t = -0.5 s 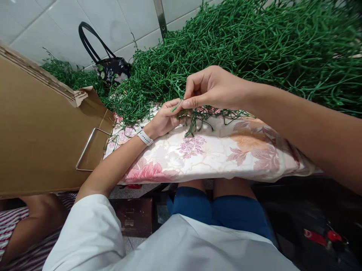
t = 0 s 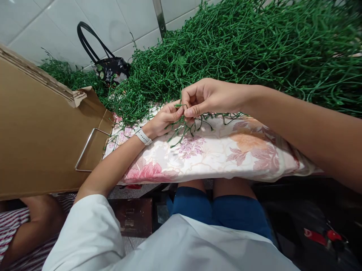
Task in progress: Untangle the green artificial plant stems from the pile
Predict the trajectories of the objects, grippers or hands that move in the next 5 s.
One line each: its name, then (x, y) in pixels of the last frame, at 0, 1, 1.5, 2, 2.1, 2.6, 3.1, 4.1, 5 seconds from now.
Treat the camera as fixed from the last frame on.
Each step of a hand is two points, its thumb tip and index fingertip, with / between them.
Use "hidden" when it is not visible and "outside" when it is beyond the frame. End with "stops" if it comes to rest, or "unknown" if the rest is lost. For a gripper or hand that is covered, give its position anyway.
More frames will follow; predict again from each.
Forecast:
small bunch of green plastic stems: (183, 123) (179, 123) (171, 122) (170, 120) (169, 119) (170, 120) (170, 118) (174, 117) (176, 116)
green plastic stem: hidden (197, 81) (199, 84) (219, 39) (219, 37) (234, 15) hidden hidden hidden
left hand: (187, 110)/(186, 114) (184, 112)/(178, 115) (178, 91)/(180, 101) (170, 86)/(172, 103) (169, 86)/(170, 104) (170, 91)/(173, 104) (172, 83)/(177, 104) (187, 97)/(174, 105) (189, 99)/(182, 106)
right hand: (185, 119)/(191, 113) (189, 98)/(193, 95) (183, 100)/(187, 95) (196, 64)/(207, 55) (195, 61)/(210, 51) (213, 45)/(214, 37) (219, 46)/(214, 22) (175, 109)/(183, 109) (208, 43)/(220, 30)

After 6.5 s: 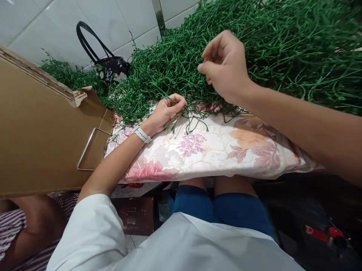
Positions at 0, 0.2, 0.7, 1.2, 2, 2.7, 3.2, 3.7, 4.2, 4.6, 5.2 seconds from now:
small bunch of green plastic stems: (173, 112) (175, 115) (176, 115) (171, 113) (169, 114) (176, 111) (179, 108) (179, 109) (179, 105) (177, 103) hidden
left hand: (188, 99)/(182, 105) (185, 100)/(181, 104) (184, 96)/(177, 100) (180, 97)/(179, 101) (172, 82)/(183, 101) unknown
right hand: (199, 71)/(208, 58) (180, 109)/(184, 107) (180, 119)/(176, 106) (182, 114)/(187, 118) (199, 57)/(202, 47) (176, 116)/(185, 116) (184, 113)/(196, 118) (186, 117)/(202, 120) (181, 110)/(186, 119) (180, 107)/(180, 106) (198, 59)/(205, 64)

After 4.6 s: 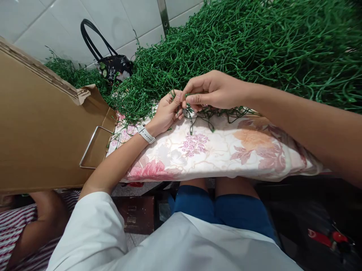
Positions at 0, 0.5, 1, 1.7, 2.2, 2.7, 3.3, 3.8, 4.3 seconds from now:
green plastic stem: hidden hidden hidden (182, 92) (185, 95) (186, 96) (143, 74) (161, 86) hidden
left hand: (184, 89)/(182, 100) (195, 100)/(193, 88) (199, 112)/(205, 98) (184, 88)/(182, 97) (188, 92)/(179, 107) (188, 88)/(181, 104) (149, 59)/(150, 77) (177, 86)/(170, 91) (189, 104)/(179, 111)
right hand: (184, 106)/(184, 105) (204, 57)/(211, 63) (206, 46)/(202, 48) (190, 95)/(190, 82) (188, 104)/(189, 98) (192, 99)/(198, 101) (188, 73)/(193, 79) (203, 65)/(202, 63) (188, 76)/(194, 78)

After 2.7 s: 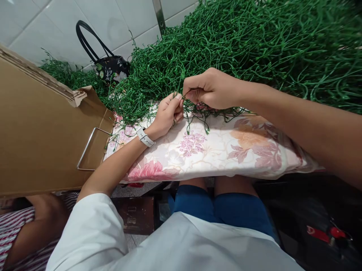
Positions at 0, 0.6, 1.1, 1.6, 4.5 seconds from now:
green plastic stem: (182, 96) (139, 75) (158, 87) hidden hidden
left hand: (184, 88)/(177, 105) (144, 60)/(145, 78) (173, 86)/(166, 91) (186, 104)/(176, 111) (145, 77)/(143, 86)
right hand: (188, 99)/(194, 101) (182, 74)/(188, 79) (198, 66)/(197, 63) (184, 77)/(189, 78) outside

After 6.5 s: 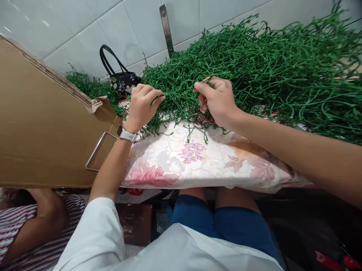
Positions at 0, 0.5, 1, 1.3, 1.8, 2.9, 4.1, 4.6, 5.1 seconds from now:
handful of green plastic stems: (203, 84) (199, 89) (210, 84) (239, 70) (216, 82) (199, 117) (189, 120) (189, 123) hidden
left hand: (166, 97)/(161, 96) (145, 85)/(147, 88) (157, 101)/(159, 86) (157, 105)/(160, 91) (141, 82)/(143, 79) (174, 116)/(173, 104) (185, 114)/(173, 120) (190, 130)/(176, 128) (194, 123)/(187, 108)
right hand: (191, 82)/(196, 93) (188, 91)/(197, 95) (206, 68)/(211, 77) (237, 45)/(249, 50) (211, 68)/(219, 73) (183, 110)/(189, 108) (184, 113)/(186, 114) (194, 122)/(197, 120) (204, 82)/(205, 66)

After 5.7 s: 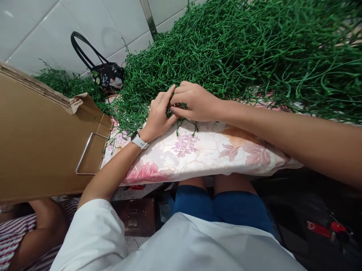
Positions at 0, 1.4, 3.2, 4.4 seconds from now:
left hand: (182, 112)/(177, 86) (177, 117)/(168, 123) (178, 118)/(170, 96) (175, 110)/(171, 115)
right hand: (171, 111)/(179, 110) (177, 109)/(182, 114) (173, 116)/(175, 115) (187, 102)/(184, 109)

